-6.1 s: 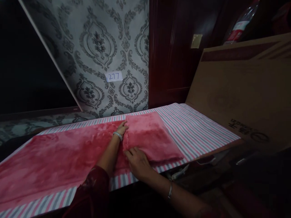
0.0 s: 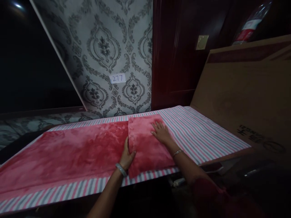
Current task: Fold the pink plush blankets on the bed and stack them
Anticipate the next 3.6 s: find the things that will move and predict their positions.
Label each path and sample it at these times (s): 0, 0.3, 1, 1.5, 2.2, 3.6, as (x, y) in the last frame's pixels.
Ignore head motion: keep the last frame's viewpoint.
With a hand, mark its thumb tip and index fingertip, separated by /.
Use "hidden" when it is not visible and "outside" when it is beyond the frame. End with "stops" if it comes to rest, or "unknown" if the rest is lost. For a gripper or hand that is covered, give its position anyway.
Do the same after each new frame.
pink plush blanket: (95, 151) (97, 152) (100, 152) (100, 153) (105, 151) (97, 153)
left hand: (137, 149)/(128, 136) (136, 148)/(127, 136) (143, 129)/(140, 123) (144, 129)/(139, 123) (144, 124)/(138, 120) (145, 138)/(140, 129)
right hand: (151, 131)/(152, 123) (152, 132)/(153, 125) (153, 133)/(153, 126) (151, 122)/(153, 118) (151, 122)/(154, 118) (154, 135)/(155, 127)

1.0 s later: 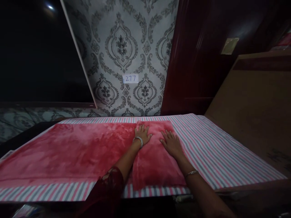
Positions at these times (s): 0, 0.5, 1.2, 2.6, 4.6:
pink plush blanket: (105, 153) (104, 153) (109, 152) (102, 153) (142, 150)
left hand: (151, 134)/(148, 127) (152, 134)/(147, 127) (152, 128)/(146, 123) (153, 144)/(148, 133) (123, 172)/(130, 164)
right hand: (161, 140)/(162, 132) (160, 127)/(162, 123) (161, 127)/(163, 123) (163, 143)/(165, 134) unknown

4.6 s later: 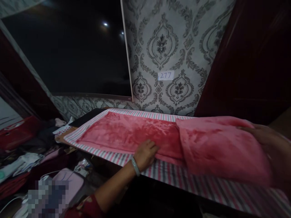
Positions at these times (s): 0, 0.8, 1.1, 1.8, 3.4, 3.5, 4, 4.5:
pink plush blanket: (173, 140) (168, 145) (165, 146) (163, 143) (167, 145) (168, 145) (174, 143) (174, 142)
left hand: (155, 154)/(160, 150) (124, 148)/(121, 139) (113, 151)/(116, 144) (98, 147)/(105, 142) (100, 124)/(97, 128) (102, 122)/(100, 126) (150, 141)/(151, 140) (142, 150)/(147, 144)

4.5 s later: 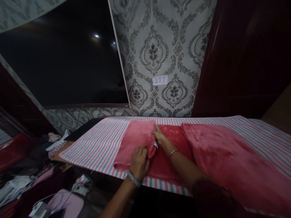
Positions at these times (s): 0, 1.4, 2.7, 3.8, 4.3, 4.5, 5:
pink plush blanket: (177, 147) (189, 153) (183, 148) (187, 151) (189, 154) stops
left hand: (146, 159)/(150, 152) (171, 167)/(174, 163) (150, 156)/(146, 146) (148, 128)/(144, 124) (150, 127)/(145, 123) (151, 129)/(147, 124) (150, 141)/(148, 133)

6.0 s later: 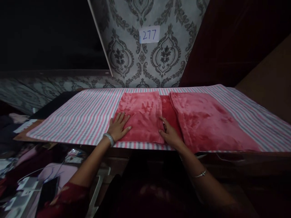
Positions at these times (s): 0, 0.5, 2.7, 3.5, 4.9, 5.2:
left hand: (131, 125)/(130, 114) (118, 114)/(116, 116) (134, 96)/(130, 91) (136, 99)/(133, 95) (129, 112)/(129, 105) (130, 128)/(129, 117)

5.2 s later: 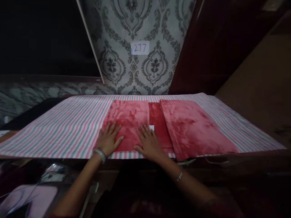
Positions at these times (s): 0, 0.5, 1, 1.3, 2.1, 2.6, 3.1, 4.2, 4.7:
left hand: (122, 136)/(121, 125) (120, 135)/(120, 124) (121, 135)/(120, 124) (122, 134)/(121, 124) (122, 134)/(120, 124) (120, 135)/(119, 125) (119, 135)/(118, 125) (103, 132)/(98, 129) (104, 111)/(109, 116)
right hand: (133, 146)/(136, 130) (160, 134)/(160, 121) (170, 130)/(171, 122) (168, 128)/(169, 116) (171, 115)/(170, 110) (163, 105)/(163, 102) (157, 106)/(159, 101) (114, 148)/(115, 125) (119, 137)/(110, 119)

